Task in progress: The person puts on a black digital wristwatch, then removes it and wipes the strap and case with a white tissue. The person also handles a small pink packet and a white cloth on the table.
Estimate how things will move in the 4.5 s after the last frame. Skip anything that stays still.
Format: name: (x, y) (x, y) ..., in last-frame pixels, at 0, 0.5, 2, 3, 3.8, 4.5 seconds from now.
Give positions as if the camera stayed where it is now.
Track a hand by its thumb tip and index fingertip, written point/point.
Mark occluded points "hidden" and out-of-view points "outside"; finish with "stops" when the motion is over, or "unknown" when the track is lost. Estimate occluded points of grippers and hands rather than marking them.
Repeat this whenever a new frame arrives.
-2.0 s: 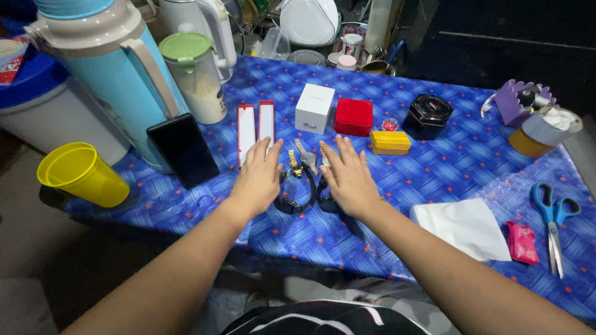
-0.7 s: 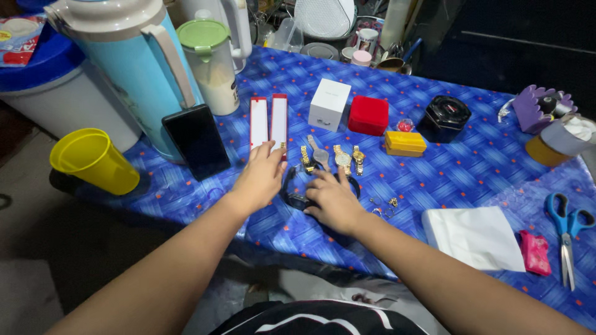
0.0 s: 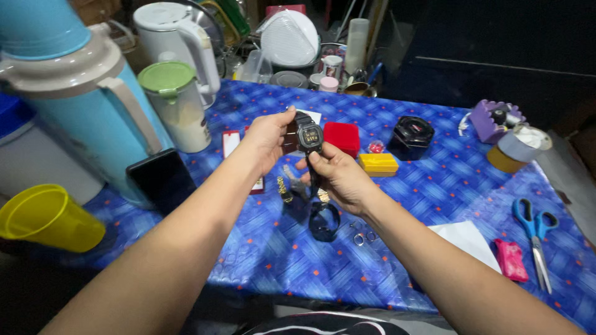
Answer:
black digital wristwatch: (309, 136) (329, 105) (341, 145) (283, 218) (272, 212) (275, 220)
left hand: (293, 106)/(304, 117) (318, 143)/(325, 148) (405, 142)/(420, 129) (297, 162)/(310, 163) (285, 169)/(298, 161) (287, 170)/(302, 164)
right hand: (312, 155)/(302, 148) (330, 119)/(320, 122) (354, 170)/(324, 157) (293, 224)/(291, 222) (286, 233)/(290, 218) (280, 203)/(276, 209)

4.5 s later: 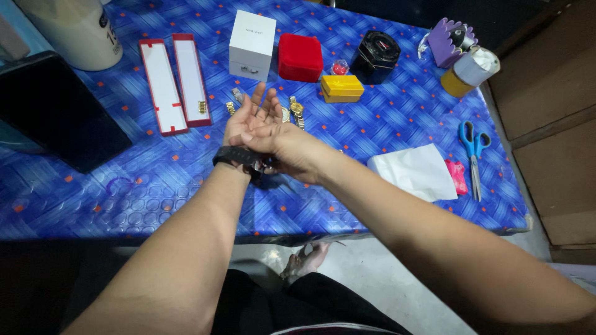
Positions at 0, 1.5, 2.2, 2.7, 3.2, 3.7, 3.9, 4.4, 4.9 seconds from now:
black digital wristwatch: (238, 158) (239, 150) (244, 154) (248, 155) (245, 157) (236, 158) (241, 148) (255, 61) (246, 36)
left hand: (245, 93)/(263, 86) (248, 89)/(270, 85) (252, 89)/(274, 88) (249, 91)/(269, 88) (253, 93)/(270, 90) (259, 96)/(276, 95) (262, 85)/(283, 88) (305, 16)/(309, 36) outside
right hand: (245, 136)/(239, 144) (261, 142)/(241, 142) (271, 170)/(257, 157) (282, 160)/(280, 156) (281, 164)/(275, 156) (252, 153)/(255, 150) (266, 153)/(280, 159) (302, 90)/(308, 109) (298, 74)/(289, 82)

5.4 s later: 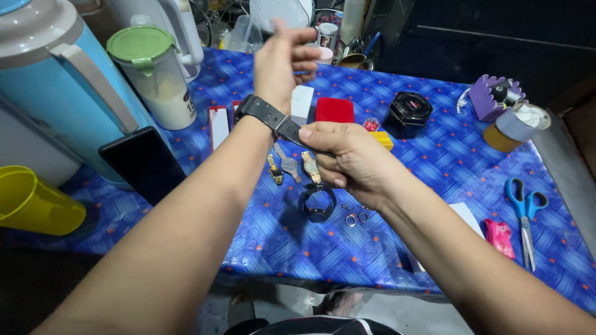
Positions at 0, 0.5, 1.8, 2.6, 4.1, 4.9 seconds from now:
black digital wristwatch: (263, 113) (257, 112) (271, 124) (268, 104) (281, 141) (304, 165)
left hand: (277, 21)/(312, 34) (300, 27)/(314, 55) (251, 88)/(265, 67) (241, 80)/(237, 42) (250, 109)/(263, 81) (314, 124)/(332, 121)
right hand: (304, 131)/(311, 147) (299, 142)/(290, 146) (304, 125)/(297, 124) (290, 107)/(295, 108) (293, 153)/(301, 140) (314, 185)/(290, 150)

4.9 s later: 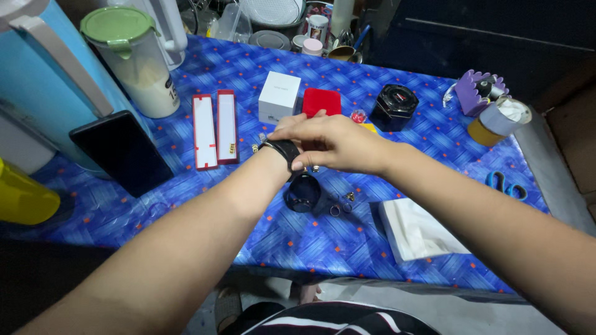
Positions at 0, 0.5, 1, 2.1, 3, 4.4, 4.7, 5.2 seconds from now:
black digital wristwatch: (283, 153) (278, 150) (275, 149) (277, 133) (320, 120) (291, 118) (294, 116) (285, 113)
left hand: (300, 114)/(318, 112) (305, 115)/(325, 114) (298, 114)/(315, 116) (309, 149)/(314, 139) (359, 142)/(379, 125) (294, 70)/(306, 72) (289, 76)/(306, 74) (281, 79)/(293, 77)
right hand: (294, 173)/(269, 137) (291, 172)/(278, 135) (285, 174)/(286, 140) (322, 148)/(328, 137) (299, 165)/(309, 88) (297, 159)/(315, 116) (297, 149)/(312, 110) (301, 140)/(307, 121)

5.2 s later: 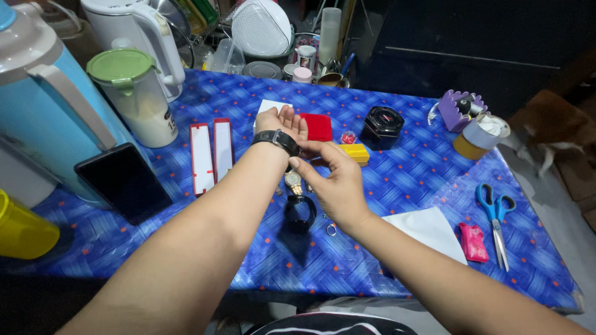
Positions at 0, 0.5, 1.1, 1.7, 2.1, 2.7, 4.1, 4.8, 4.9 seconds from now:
black digital wristwatch: (277, 141) (277, 136) (269, 153) (268, 163) (252, 169) (226, 157) (259, 161) (275, 165) (273, 163)
left hand: (273, 110)/(284, 107) (263, 107)/(276, 96) (255, 121)/(267, 105) (259, 114)/(283, 107) (258, 109)/(284, 117) (252, 93)/(272, 115) (288, 118)/(300, 118) (305, 161)/(313, 150) (300, 151)/(308, 148)
right hand: (293, 165)/(297, 147) (294, 163)/(297, 146) (286, 178)/(286, 163) (286, 173)/(284, 152) (276, 172)/(273, 174) (251, 155)/(267, 173) (289, 181)/(294, 167) (301, 178)/(302, 167) (299, 170)/(298, 161)

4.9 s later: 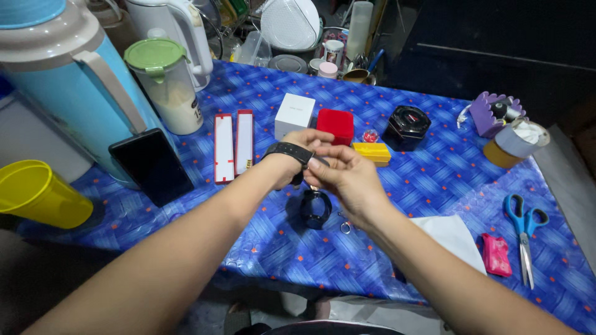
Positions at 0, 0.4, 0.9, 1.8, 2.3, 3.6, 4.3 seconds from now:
black digital wristwatch: (291, 154) (284, 146) (292, 136) (331, 156) (387, 194) (379, 179) (379, 179)
small pink packet: (495, 255) (495, 255) (495, 255) (495, 255) (495, 255) (479, 193) (486, 151)
left hand: (319, 144)/(327, 141) (315, 128)/(322, 126) (316, 115)/(324, 110) (327, 122)/(343, 134) (410, 180)/(394, 191) (466, 179)/(456, 187) (459, 145)/(456, 153)
right hand: (316, 163)/(316, 153) (317, 159)/(318, 149) (308, 156)/(313, 146) (346, 204)/(337, 191) (483, 221)/(491, 214) (475, 196)/(477, 189) (490, 165)/(498, 131)

